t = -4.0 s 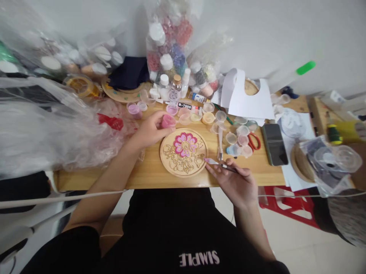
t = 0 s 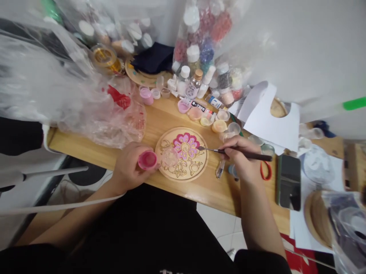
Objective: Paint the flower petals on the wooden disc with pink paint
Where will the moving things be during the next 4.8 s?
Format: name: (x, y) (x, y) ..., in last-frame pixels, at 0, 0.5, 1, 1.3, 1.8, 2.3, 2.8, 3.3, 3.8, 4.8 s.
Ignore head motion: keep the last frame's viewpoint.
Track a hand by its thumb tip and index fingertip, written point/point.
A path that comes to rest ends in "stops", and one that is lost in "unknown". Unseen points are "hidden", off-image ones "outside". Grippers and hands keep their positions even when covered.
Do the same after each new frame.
palette knife with dark handle: (236, 153) (230, 154) (232, 156) (239, 152) (245, 147) (235, 152) (230, 152) stops
right hand: (223, 150)/(221, 151) (220, 150)/(215, 152) (220, 152)/(217, 152) (227, 147)/(226, 147) (259, 126)/(236, 143) (223, 147)/(222, 147) (221, 148)/(219, 149) stops

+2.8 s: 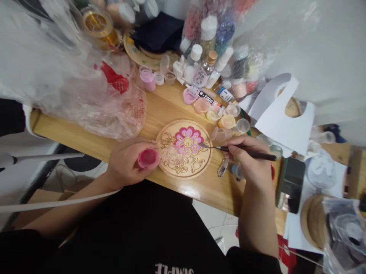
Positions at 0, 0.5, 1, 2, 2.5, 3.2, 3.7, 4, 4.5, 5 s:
small pink paint pot with hinged lid: (149, 158) (148, 158) (149, 158) (149, 159) (149, 160) (148, 159) (147, 158) (143, 154) (136, 140) (154, 132)
palette knife with dark handle: (238, 151) (238, 153) (241, 153) (240, 152) (239, 153) (240, 153) (240, 153) (241, 153) (251, 150) (273, 149)
left hand: (159, 159)/(157, 150) (159, 159)/(158, 151) (159, 159)/(157, 151) (158, 159)/(158, 152) (158, 158)/(156, 151) (157, 157)/(154, 151) (156, 156)/(153, 151) (154, 154)/(149, 149) (148, 142)/(143, 139) (162, 138)/(158, 130)
right hand: (228, 146)/(226, 147) (227, 148)/(227, 149) (229, 146)/(228, 147) (229, 147)/(228, 148) (227, 147)/(227, 149) (229, 148)/(228, 149) (228, 147)/(228, 150) (229, 147)/(229, 149) (246, 132)/(237, 144) (280, 144)/(257, 144)

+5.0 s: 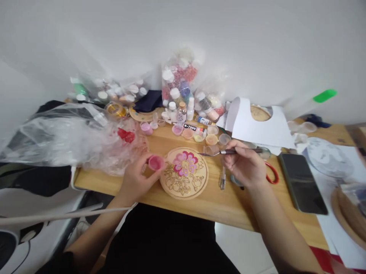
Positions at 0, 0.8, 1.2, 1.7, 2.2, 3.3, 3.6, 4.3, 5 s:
small pink paint pot with hinged lid: (155, 163) (194, 157) (197, 159) (196, 158) (149, 163) (150, 175) stops
palette knife with dark handle: (234, 151) (235, 165) (238, 157) (235, 155) (232, 153) (222, 159) stops
left hand: (162, 166)/(158, 160) (193, 160)/(202, 149) (197, 162)/(205, 151) (199, 162)/(199, 152) (158, 165)/(153, 161) (159, 177)/(154, 173) stops
right hand: (232, 147)/(227, 151) (221, 161)/(224, 166) (226, 153)/(231, 159) (233, 150)/(236, 156) (226, 149)/(228, 152) (211, 161)/(213, 160) (213, 161)/(213, 161) stops

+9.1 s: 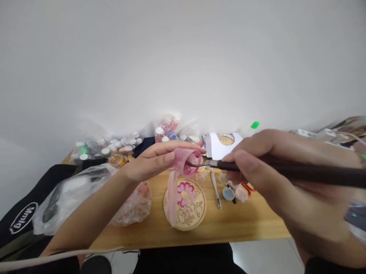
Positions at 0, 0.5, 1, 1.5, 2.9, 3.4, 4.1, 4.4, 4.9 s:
small pink paint pot with hinged lid: (187, 161) (187, 168) (178, 185) (158, 215) stops
palette knife with dark handle: (269, 170) (224, 163) (214, 178) (219, 187) (208, 183) (208, 183) (210, 184) (210, 183) (202, 185)
left hand: (178, 152)/(202, 152) (184, 164)/(194, 160) (171, 189)/(177, 179) (152, 214)/(159, 214) stops
right hand: (224, 160)/(233, 173) (220, 153)/(224, 169) (216, 167)/(223, 181) (214, 181)/(220, 188) (200, 178)/(206, 186) (199, 179)/(206, 186) (202, 180)/(206, 186) (201, 179)/(206, 186) (191, 181)/(200, 189)

